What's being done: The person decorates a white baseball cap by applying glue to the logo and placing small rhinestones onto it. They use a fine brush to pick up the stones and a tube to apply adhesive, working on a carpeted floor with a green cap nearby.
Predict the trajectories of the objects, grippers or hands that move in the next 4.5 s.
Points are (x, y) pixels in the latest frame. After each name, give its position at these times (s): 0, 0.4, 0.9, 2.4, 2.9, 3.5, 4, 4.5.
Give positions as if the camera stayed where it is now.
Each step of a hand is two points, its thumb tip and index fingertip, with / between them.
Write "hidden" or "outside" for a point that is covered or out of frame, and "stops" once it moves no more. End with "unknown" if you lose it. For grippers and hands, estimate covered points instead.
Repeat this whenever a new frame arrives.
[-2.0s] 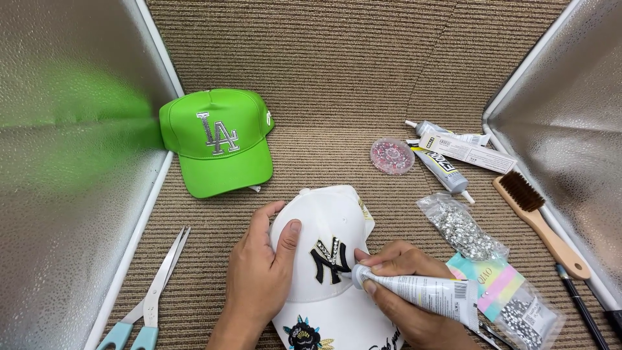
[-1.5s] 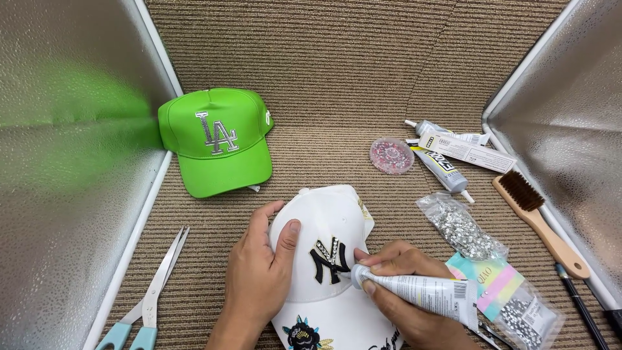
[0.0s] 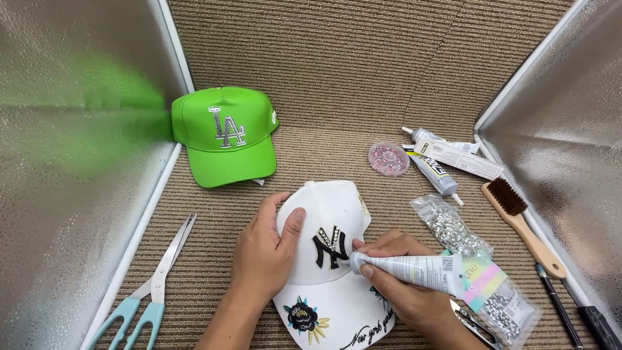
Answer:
silver E7000 glue tube: (409, 270) (406, 272) (406, 274) (408, 272) (408, 271) (408, 272) (496, 239) (528, 195)
right hand: (363, 273)/(369, 258) (362, 276)/(367, 261) (361, 275)/(367, 265) (364, 275)/(365, 265) (364, 272)/(366, 262) (362, 273)/(364, 261) (462, 240)/(454, 220) (517, 195)/(493, 193)

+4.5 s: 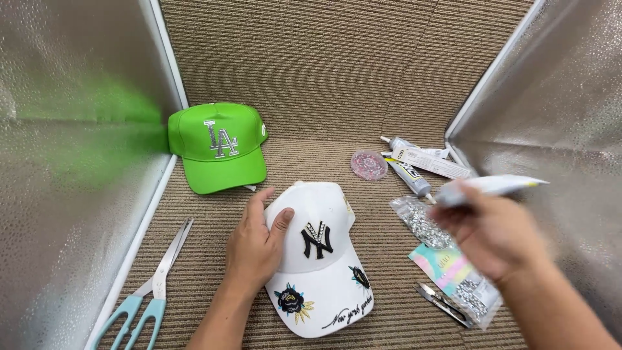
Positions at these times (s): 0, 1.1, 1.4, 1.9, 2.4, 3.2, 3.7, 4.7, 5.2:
silver E7000 glue tube: (486, 188) (375, 201) (373, 206) stops
clear bag of silver rhinestones: (422, 222) (422, 222) (422, 222) (422, 222) (438, 225) (437, 225) (437, 227) (453, 228) (458, 228)
left hand: (287, 208)/(268, 189) (279, 205)/(260, 187) (279, 208)/(265, 186) (297, 227)/(267, 200) (469, 255)/(450, 237) (469, 250)/(440, 226) (466, 252)/(441, 224) (475, 260)/(469, 241) (473, 254)/(473, 254)
right hand: (473, 186)/(456, 186) (374, 211)/(382, 196) (386, 201)/(400, 200) (490, 241)/(487, 239) (481, 247)/(473, 230) (483, 252)/(469, 233) (478, 256)/(473, 236) (488, 265)/(476, 231) (488, 267)/(477, 231)

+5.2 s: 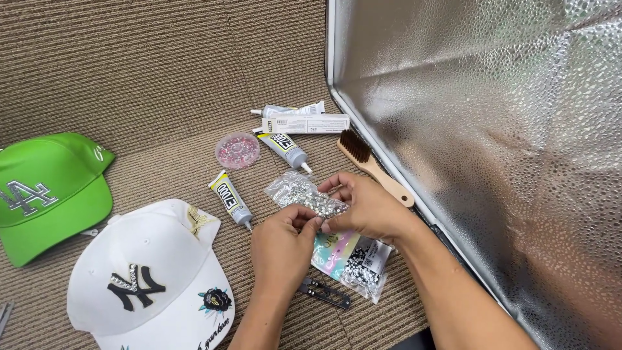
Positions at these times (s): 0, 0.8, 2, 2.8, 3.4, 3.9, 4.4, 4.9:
black rhinestone picker pen with blue tip: hidden (403, 237) (368, 200) (351, 213) (355, 211) (352, 213) (373, 194) (186, 235)
left hand: (313, 224)/(314, 223) (310, 220)/(307, 209) (310, 250)/(315, 205) (310, 252)/(312, 202) (309, 250)/(309, 199) (309, 252)/(309, 199) (171, 194)/(109, 125) outside/(4, 241)
right hand: (330, 232)/(320, 194) (367, 176)/(369, 174) (360, 214)/(343, 211) (340, 228)/(337, 231) (343, 223)/(341, 228) (343, 226)/(340, 231) (360, 199)/(357, 202) (221, 220)/(200, 224)

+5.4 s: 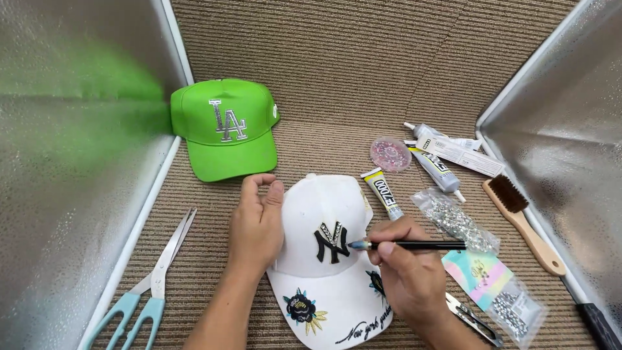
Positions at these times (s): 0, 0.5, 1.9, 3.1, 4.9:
black rhinestone picker pen with blue tip: (408, 245) (398, 256) (391, 257) (450, 240) (540, 274)
right hand: (385, 250)/(384, 241) (366, 257)/(356, 249) (360, 259)/(350, 249) (417, 244)/(417, 231) (520, 286)/(525, 291)

